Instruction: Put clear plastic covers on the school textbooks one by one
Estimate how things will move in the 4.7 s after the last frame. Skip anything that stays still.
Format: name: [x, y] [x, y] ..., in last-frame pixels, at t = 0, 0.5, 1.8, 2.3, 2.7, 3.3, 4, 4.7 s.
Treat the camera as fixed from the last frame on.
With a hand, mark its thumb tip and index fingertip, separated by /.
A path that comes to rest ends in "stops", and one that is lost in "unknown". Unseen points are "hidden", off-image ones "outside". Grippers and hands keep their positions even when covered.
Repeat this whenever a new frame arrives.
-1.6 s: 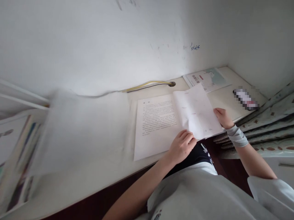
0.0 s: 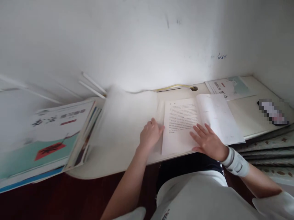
pink history textbook: [201, 123] [198, 122] [193, 130] [195, 128] [201, 124] [202, 123] [202, 124] [202, 121]
clear plastic book cover: [198, 123] [188, 122] [184, 130] [185, 128] [188, 125] [190, 124] [189, 125] [187, 122]
left hand: [160, 126]/[154, 121] [157, 117]/[156, 118] [176, 131]/[174, 122] [183, 145]/[175, 127] [191, 158]/[187, 137] [194, 154]/[190, 136] [195, 143]/[193, 132] [192, 144]/[188, 133]
right hand: [195, 147]/[192, 132] [187, 153]/[188, 129] [210, 127]/[208, 121] [212, 127]/[210, 122] [217, 122]/[214, 117] [220, 122]/[219, 120] [208, 126]/[204, 114] [198, 133]/[199, 117]

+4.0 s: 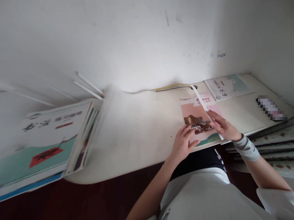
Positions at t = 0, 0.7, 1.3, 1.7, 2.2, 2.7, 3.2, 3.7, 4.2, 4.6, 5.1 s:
pink history textbook: [204, 122] [204, 118] [199, 118] [196, 119] [198, 120] [198, 120] [197, 120] [197, 121] [197, 122] [197, 122] [194, 123]
clear plastic book cover: [192, 123] [189, 120] [190, 120] [188, 121] [189, 122] [188, 122] [187, 122] [188, 123] [188, 124] [188, 124] [185, 124]
left hand: [199, 140]/[196, 131] [195, 142]/[191, 131] [172, 145]/[163, 134] [162, 145]/[165, 135] [171, 149]/[165, 137] [167, 147]/[166, 140] [168, 148]/[168, 139] [170, 148]/[168, 139] [170, 148]/[168, 139] [178, 154]/[172, 141] [178, 156]/[173, 149]
right hand: [211, 124]/[206, 112] [201, 130]/[201, 115] [184, 135]/[180, 124] [176, 137]/[173, 127] [174, 141]/[174, 130] [173, 142]/[172, 131] [176, 106]/[177, 95] [175, 106]/[175, 97] [174, 107]/[173, 100] [175, 101]/[172, 98] [173, 114]/[171, 107]

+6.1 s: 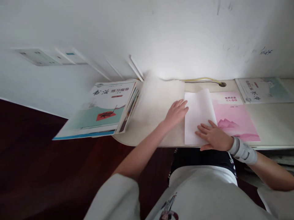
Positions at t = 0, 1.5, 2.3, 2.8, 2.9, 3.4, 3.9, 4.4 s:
left hand: [184, 112]/[186, 111] [186, 141]/[187, 144] [213, 144]/[217, 133] [214, 142]/[217, 133] [212, 142]/[216, 133] [209, 142]/[212, 133] [206, 141]/[209, 133] [200, 141]/[204, 132]
right hand: [200, 150]/[196, 133] [195, 148]/[191, 135] [204, 101]/[208, 93] [202, 108]/[204, 97] [201, 108]/[203, 97] [201, 109]/[203, 99] [201, 110]/[203, 99] [199, 111]/[200, 100]

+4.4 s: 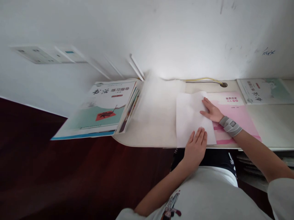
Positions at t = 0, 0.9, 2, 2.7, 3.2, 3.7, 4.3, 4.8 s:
pink history textbook: [215, 119] [213, 119] [213, 120] [226, 116] [236, 115] [242, 119] [218, 118] [216, 117]
clear plastic book cover: [206, 119] [205, 120] [207, 119] [211, 111] [236, 114] [242, 118] [218, 115] [217, 115]
left hand: [202, 142]/[206, 133] [200, 144]/[204, 135] [165, 130]/[163, 127] unknown
right hand: [200, 112]/[202, 100] [200, 111]/[202, 101] [207, 147]/[209, 127] [216, 141]/[210, 127] [223, 145]/[222, 151] [274, 142]/[264, 138] [243, 119]/[246, 120] [240, 98]/[241, 103]

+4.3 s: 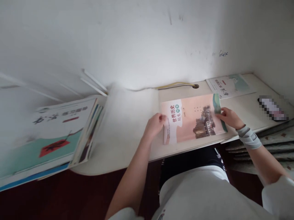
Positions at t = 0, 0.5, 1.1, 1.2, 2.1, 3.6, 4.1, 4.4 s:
pink history textbook: [194, 119] [194, 118] [191, 119] [192, 120] [188, 120] [189, 120] [190, 118] [189, 117]
clear plastic book cover: [194, 116] [194, 116] [191, 117] [191, 117] [188, 119] [189, 120] [190, 118] [189, 117]
left hand: [165, 117]/[164, 119] [165, 102]/[166, 106] [164, 104]/[165, 101] [170, 104]/[168, 97] [177, 121]/[169, 112] [165, 105]/[161, 101] [166, 104]/[166, 99] [166, 103]/[165, 106]
right hand: [216, 114]/[219, 115] [211, 95]/[213, 100] [208, 98]/[208, 98] [208, 98]/[207, 98] [209, 116]/[210, 108] [185, 108]/[185, 100] [190, 102]/[191, 98] [206, 96]/[209, 99]

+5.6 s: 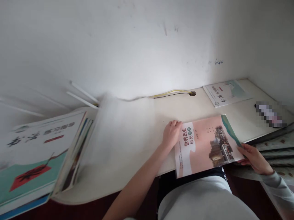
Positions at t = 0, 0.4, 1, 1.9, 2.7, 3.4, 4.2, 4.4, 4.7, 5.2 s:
pink history textbook: [207, 144] [221, 111] [227, 92] [223, 101] stops
clear plastic book cover: [207, 144] [221, 111] [227, 92] [223, 101] stops
clear plastic book cover: [119, 133] [119, 133] [119, 133] [121, 131] [173, 105] [179, 133] [177, 134] [178, 134] [178, 134] [179, 132]
white and green calligraphy textbook: [34, 159] [34, 159] [34, 159] [34, 159] [34, 159] [34, 159] [30, 159] [29, 159] [27, 160] outside
left hand: [177, 128]/[182, 125] [178, 124]/[178, 116] [180, 125]/[181, 118] [147, 130]/[144, 131] [165, 140]/[174, 138] [140, 146]/[138, 141] unknown
right hand: [237, 148]/[236, 149] [249, 111]/[250, 114] [241, 93]/[250, 87] [200, 127]/[196, 119] [199, 137]/[207, 121] [213, 145]/[209, 134] [206, 143]/[204, 132] stops

